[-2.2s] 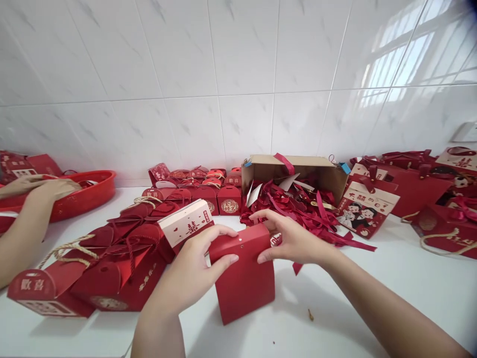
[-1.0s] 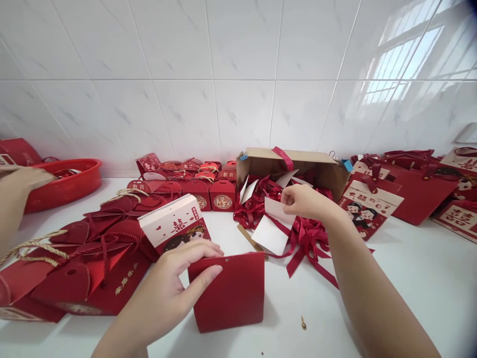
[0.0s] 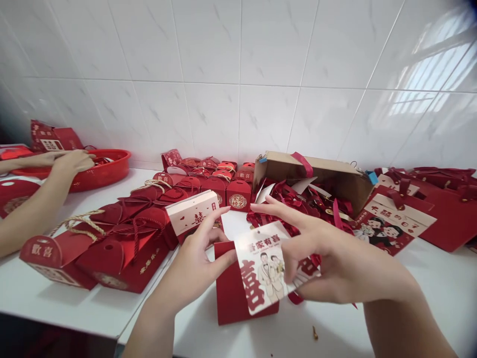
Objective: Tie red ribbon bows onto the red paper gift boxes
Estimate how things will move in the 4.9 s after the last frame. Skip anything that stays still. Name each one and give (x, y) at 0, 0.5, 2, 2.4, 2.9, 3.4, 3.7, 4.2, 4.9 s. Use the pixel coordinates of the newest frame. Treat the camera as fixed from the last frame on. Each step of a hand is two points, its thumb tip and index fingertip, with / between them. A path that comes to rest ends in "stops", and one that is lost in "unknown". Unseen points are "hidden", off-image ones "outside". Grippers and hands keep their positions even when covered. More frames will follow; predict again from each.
plain red paper gift box: (235, 288) (244, 287) (251, 289) (251, 289) (252, 290) (253, 291) (254, 289) (277, 296) (294, 301)
white folded card with wedding couple picture: (267, 266) (249, 287) (252, 277) (252, 277) (252, 275) (253, 276) (253, 273) (279, 290) (294, 299)
red ribbon with gold stud: hidden hidden hidden (272, 207) (282, 182) (299, 211) (308, 233) (300, 254) (300, 265)
left hand: (237, 246)/(232, 215) (219, 247)/(241, 239) (249, 257)/(241, 266) (247, 258)/(241, 267) (248, 256)/(242, 264) (252, 255)/(243, 263) (252, 252)/(242, 260) (268, 270)/(263, 279) (281, 284)/(278, 289)
right hand: (292, 283)/(295, 287) (267, 257)/(259, 265) (259, 209)/(262, 202) (269, 204)/(264, 203) (286, 183)/(285, 176) (311, 205)/(315, 206) (309, 217)/(315, 215) (305, 247)/(300, 246) (302, 259)/(293, 268)

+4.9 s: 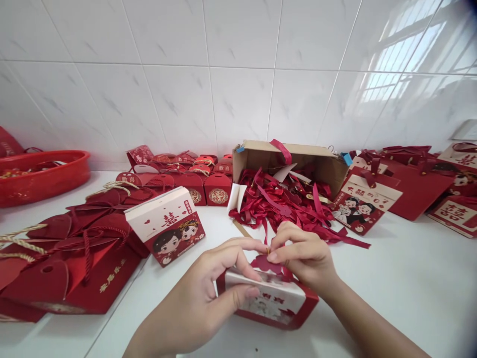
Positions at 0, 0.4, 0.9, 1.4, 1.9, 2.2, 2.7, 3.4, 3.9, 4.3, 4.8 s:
plain red paper gift box: (268, 302) (274, 309) (258, 276) (267, 283) (276, 280) (248, 266) (247, 265) (279, 277) (278, 275) (275, 273) (274, 272)
white folded card with wedding couple picture: (268, 299) (273, 304) (260, 258) (268, 263) (273, 267) (246, 247) (247, 251) (283, 270) (279, 267) (273, 269) (274, 266)
red ribbon with gold stud: (274, 261) (278, 258) (300, 247) (272, 268) (271, 280) (243, 256) (260, 242) (307, 274) (298, 282) (294, 288) (295, 285)
left hand: (255, 285)/(252, 291) (260, 288)/(255, 293) (250, 243)/(251, 241) (254, 255)/(260, 250) (277, 273)/(263, 273) (243, 237)/(232, 245) (239, 237)/(230, 245) (274, 295)/(265, 294) (267, 286)/(260, 295) (266, 283)/(259, 290) (267, 285)/(259, 289)
right hand: (277, 253)/(267, 266) (275, 250)/(275, 251) (305, 242)/(309, 238) (270, 256)/(265, 255) (277, 266)/(286, 256) (272, 257)/(284, 258) (278, 244)/(282, 247) (303, 258)/(295, 237) (284, 268)/(275, 258) (282, 275)/(272, 267) (287, 274)/(276, 266)

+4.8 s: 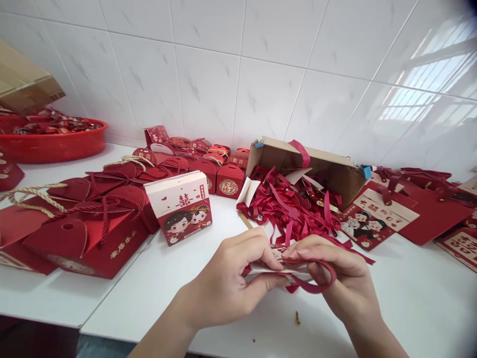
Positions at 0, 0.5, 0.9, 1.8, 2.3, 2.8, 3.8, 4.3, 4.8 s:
plain red paper gift box: (276, 268) (277, 271) (279, 274) (277, 267) (276, 267) (271, 265) (455, 233) stops
white folded card with wedding couple picture: (276, 264) (270, 266) (271, 271) (269, 265) (271, 264) (274, 248) (458, 229) stops
red ribbon with gold stud: (317, 280) (317, 285) (320, 297) (313, 293) (307, 273) (292, 235) hidden hidden hidden
cream and red gift box with cartoon couple: (180, 208) (180, 208) (180, 208) (180, 208) (180, 208) (180, 208) (180, 208) (179, 208) (208, 219)
left hand: (284, 276)/(278, 279) (285, 279)/(282, 266) (285, 282)/(298, 263) (280, 272)/(281, 274) (276, 254)/(282, 258) (274, 235)/(264, 227) (188, 199)/(130, 160) (173, 196)/(135, 169) (197, 199)/(188, 179)
right hand: (306, 269)/(299, 259) (311, 277)/(296, 271) (314, 291)/(297, 283) (309, 293)/(295, 280) (319, 287)/(295, 262) (280, 263)/(277, 231) (445, 247)/outside unknown

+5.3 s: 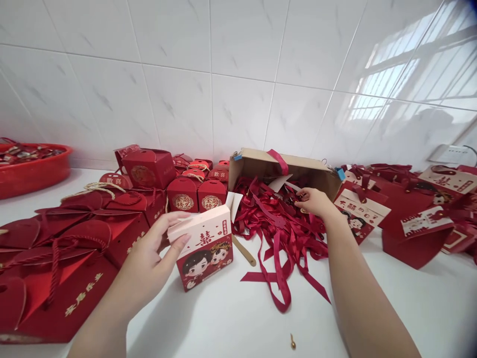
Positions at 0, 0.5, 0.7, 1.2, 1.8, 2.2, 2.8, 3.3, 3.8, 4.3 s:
cream and red gift box with cartoon couple: (203, 249) (204, 251) (202, 254) (202, 267) (201, 270) (200, 273) (194, 268) (188, 280) (191, 270) (200, 268)
red ribbon with gold stud: (300, 203) (285, 212) (262, 235) (235, 234) hidden hidden (209, 278) (197, 323) (198, 301) (239, 251)
left hand: (189, 235)/(188, 216) (186, 238)/(195, 220) (190, 238)/(196, 221) (198, 245)/(204, 245) (194, 242)/(197, 254) (194, 245)/(199, 257) (189, 259)/(195, 228) (198, 311)/(198, 320) (190, 282)/(193, 295) (184, 246)/(168, 247)
right hand: (296, 205)/(295, 198) (281, 211)/(283, 210) (256, 253)/(254, 250) (214, 249)/(212, 253) (209, 254)/(206, 258) (207, 244)/(201, 255) (218, 277)/(199, 303) (200, 328)/(188, 355) (200, 300)/(188, 319) (228, 265)/(230, 270)

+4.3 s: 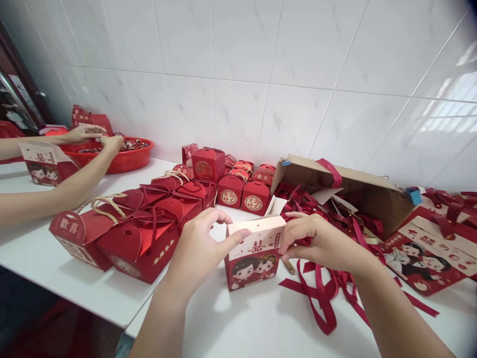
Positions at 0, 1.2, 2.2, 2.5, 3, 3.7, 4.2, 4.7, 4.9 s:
cream and red gift box with cartoon couple: (253, 254) (252, 260) (254, 269) (255, 271) (255, 265) (271, 256) (259, 250) (259, 255) (260, 258)
red ribbon with gold stud: (292, 249) hidden hidden hidden (273, 236) (288, 229) (279, 252) (279, 255) (280, 257)
left hand: (244, 230)/(229, 228) (250, 228)/(250, 237) (266, 250)/(252, 249) (264, 248)/(248, 251) (257, 233)/(242, 241) (265, 267)/(271, 280) (253, 254)/(256, 265) (256, 254)/(258, 266) (257, 252)/(258, 263)
right hand: (281, 259)/(283, 263) (259, 236)/(255, 241) (259, 248)/(277, 242) (272, 252)/(275, 242) (282, 247)/(289, 248) (294, 226)/(282, 221) (276, 251)/(266, 247) (275, 253)/(264, 255) (276, 253)/(261, 252)

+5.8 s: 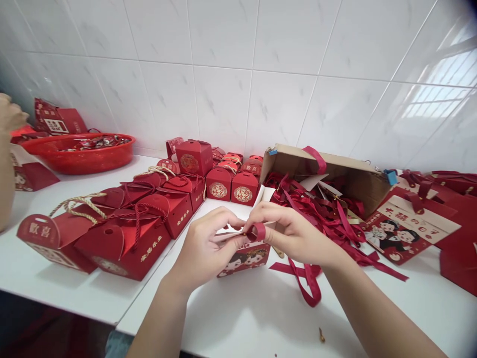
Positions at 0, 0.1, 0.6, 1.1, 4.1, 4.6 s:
cream and red gift box with cartoon couple: (243, 253) (243, 253) (246, 251) (251, 250) outside outside
red ribbon with gold stud: (256, 232) (257, 232) (256, 231) (254, 222) hidden hidden
red gift box with red cord and gold lettering: (123, 244) (123, 244) (123, 244) (123, 244) (146, 245) (198, 249)
left hand: (241, 236)/(245, 235) (240, 235)/(242, 235) (248, 231)/(241, 236) (252, 229)/(243, 239) (165, 231)/(148, 206) (206, 258)/(210, 228)
right hand: (253, 232)/(246, 239) (252, 233)/(248, 242) (254, 234)/(252, 232) (256, 249)/(258, 223) unknown

